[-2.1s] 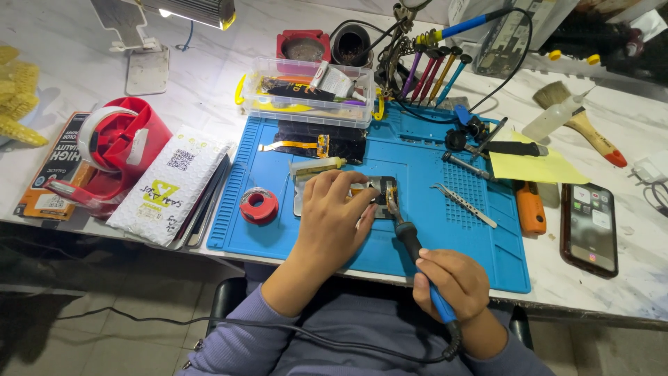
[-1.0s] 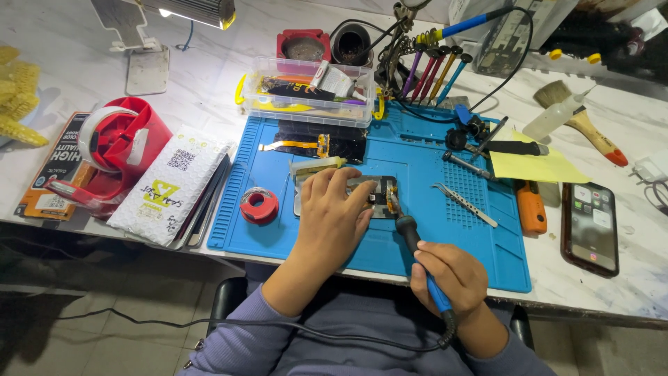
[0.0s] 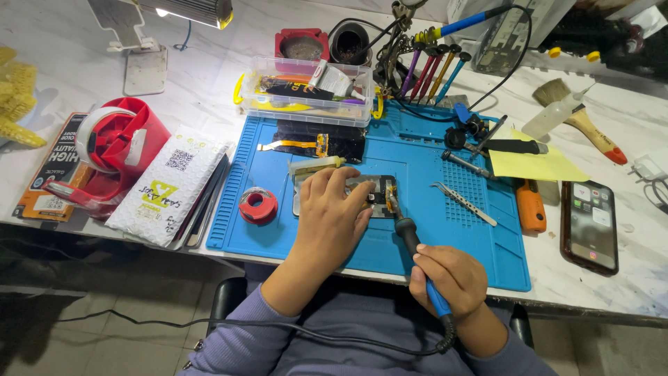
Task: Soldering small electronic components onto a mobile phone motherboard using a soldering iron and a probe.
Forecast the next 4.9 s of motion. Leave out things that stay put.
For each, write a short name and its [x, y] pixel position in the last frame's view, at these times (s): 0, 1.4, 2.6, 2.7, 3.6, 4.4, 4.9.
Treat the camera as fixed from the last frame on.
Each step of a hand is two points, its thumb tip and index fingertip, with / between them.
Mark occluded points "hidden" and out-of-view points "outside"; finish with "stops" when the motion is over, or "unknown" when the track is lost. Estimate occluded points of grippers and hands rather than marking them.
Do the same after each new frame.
silver-backed phone display with flex cable: [345, 195] [348, 195] [359, 194] [357, 192] [356, 194] [346, 192] [343, 193]
right hand: [416, 267]/[415, 259] [415, 269]/[414, 261] [414, 269]/[414, 263] [417, 275]/[415, 268] [412, 276]/[412, 270] stops

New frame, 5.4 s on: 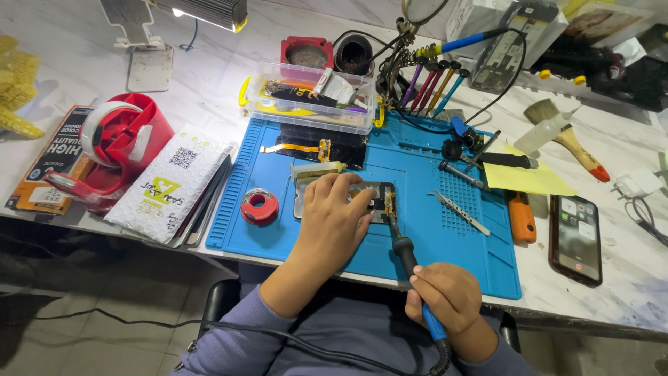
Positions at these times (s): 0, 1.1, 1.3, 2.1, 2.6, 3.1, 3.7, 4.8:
blue-handled soldering iron with black collar: [405, 253] [405, 246] [404, 250] [403, 239] [406, 247] [406, 239] [407, 249] [421, 241]
left hand: [368, 216]/[370, 194] [364, 217]/[370, 196] [364, 218]/[371, 196] [367, 217]/[371, 195] [366, 217]/[372, 197] [367, 217]/[372, 195] [367, 217]/[373, 196] [327, 225]/[328, 167]
right hand: [413, 291]/[410, 280] [409, 286]/[410, 275] [408, 288]/[408, 277] [404, 273]/[408, 262] [409, 282]/[410, 273] [407, 273]/[411, 263] [413, 284]/[412, 277] [415, 291]/[416, 278]

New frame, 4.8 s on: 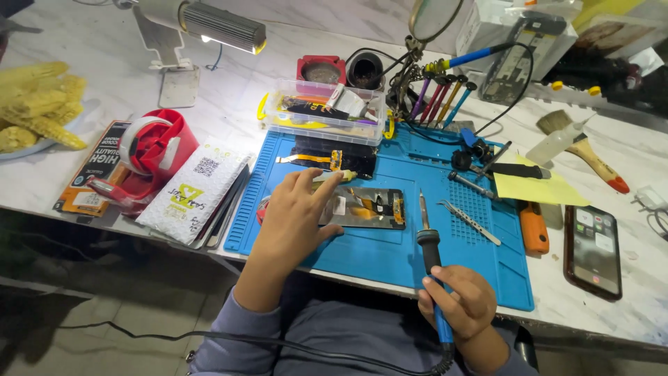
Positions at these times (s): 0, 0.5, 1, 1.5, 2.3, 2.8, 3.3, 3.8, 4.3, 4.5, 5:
blue-handled soldering iron with black collar: [429, 245] [427, 245] [428, 245] [422, 254] stops
left hand: [339, 230]/[340, 174] [348, 235]/[346, 176] [347, 241]/[346, 179] [350, 194]/[342, 198] stops

